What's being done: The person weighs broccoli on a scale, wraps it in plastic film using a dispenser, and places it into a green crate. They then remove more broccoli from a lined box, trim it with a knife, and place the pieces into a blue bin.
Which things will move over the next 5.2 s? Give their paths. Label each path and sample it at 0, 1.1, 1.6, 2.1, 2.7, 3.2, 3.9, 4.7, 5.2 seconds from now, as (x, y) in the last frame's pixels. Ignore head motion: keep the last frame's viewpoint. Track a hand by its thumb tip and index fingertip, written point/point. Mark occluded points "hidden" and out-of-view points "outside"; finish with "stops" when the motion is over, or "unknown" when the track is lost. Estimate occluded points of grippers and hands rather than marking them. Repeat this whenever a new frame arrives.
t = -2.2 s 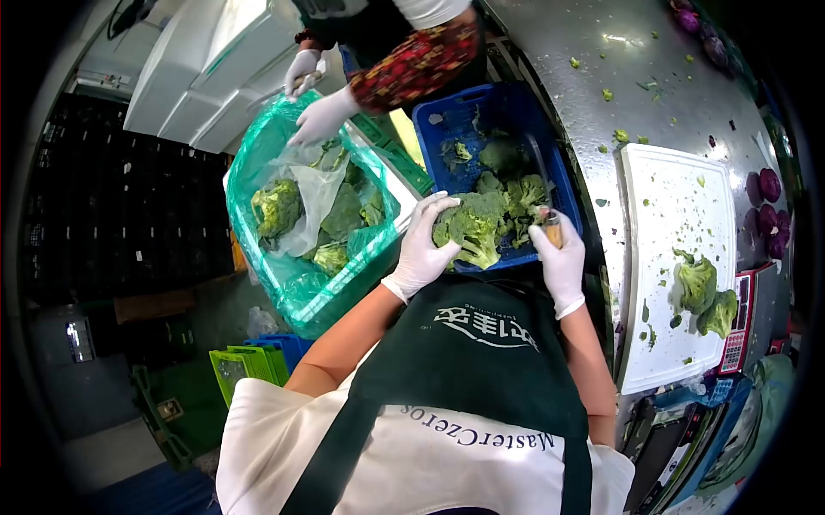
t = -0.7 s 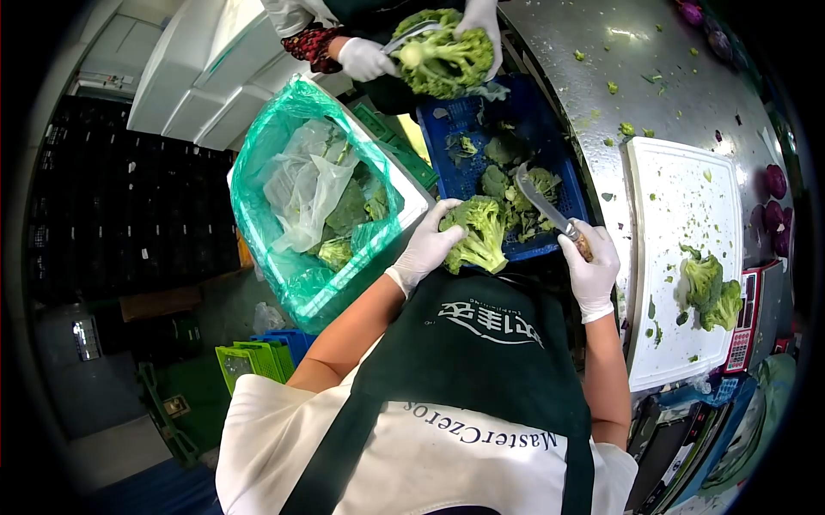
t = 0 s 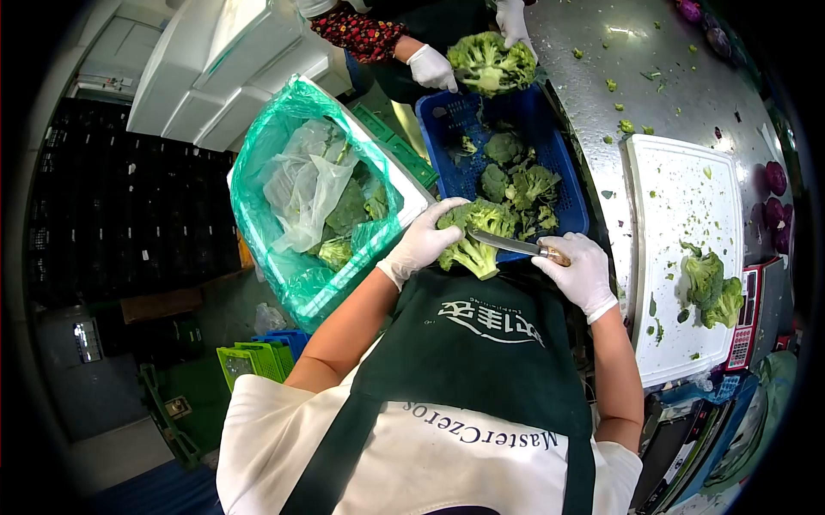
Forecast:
large broccoli head: (474, 234) (475, 223) (467, 213) (471, 208) (459, 211) (466, 202) (627, 253) (715, 357) (784, 312)
curved knife with wooden handle: (520, 246) (540, 240) (509, 238) (513, 240) (579, 230) (676, 227) stops
left hand: (456, 236)/(469, 205) (453, 234)/(459, 193) (441, 218)/(442, 184) (446, 217)/(440, 186) (425, 208)/(450, 192) (430, 189)/(474, 185) (569, 228)/(577, 229) (693, 318)/(703, 306) (711, 328)/(717, 314)
right hand: (537, 262)/(546, 245) (524, 249)/(534, 238) (520, 260)/(533, 250) (515, 256)/(526, 262) (570, 246)/(560, 240) (675, 245)/(692, 233) (636, 284)/(627, 267) (711, 378)/(712, 352) (780, 331)/(775, 314)

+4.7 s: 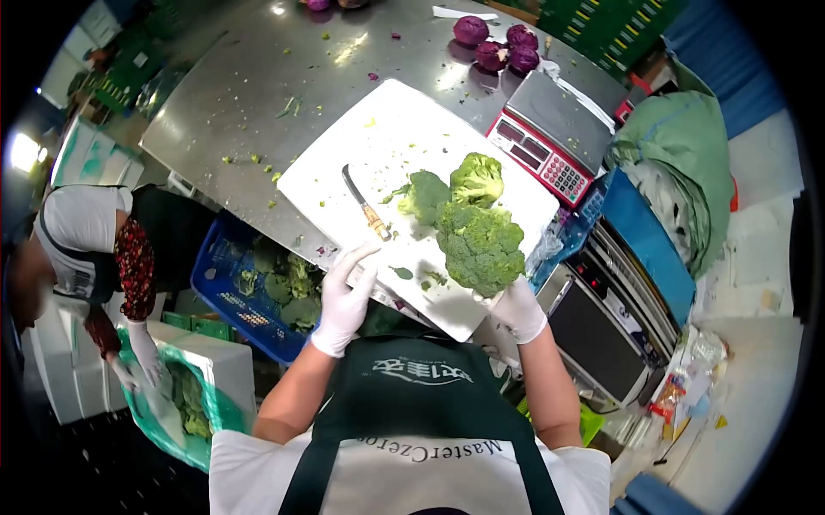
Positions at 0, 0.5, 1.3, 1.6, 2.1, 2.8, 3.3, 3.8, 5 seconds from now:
large broccoli head: (481, 245) (560, 101) (538, 115) (561, 96) (561, 109) (558, 109) (553, 152) (638, 248) (450, 263)
small broccoli piece: (424, 197) (424, 197) (424, 197) (424, 197) (424, 197) (424, 197) (430, 196) (472, 167) (489, 176)
left hand: (374, 269)/(375, 249) (423, 244)/(421, 225) (523, 139)/(512, 129) (408, 159)/(410, 158) (361, 220)/(364, 215) (368, 209)/(372, 204) (421, 211)/(410, 183) (483, 152)/(473, 155) (495, 186)/(491, 156)
right hand: (499, 262)/(476, 244) (576, 116)/(553, 115) (559, 135)/(527, 135) (575, 108)/(565, 111) (592, 113)/(592, 116) (560, 97)/(577, 84) (572, 148)/(576, 130) (656, 252)/(667, 230) (506, 325)/(509, 306)

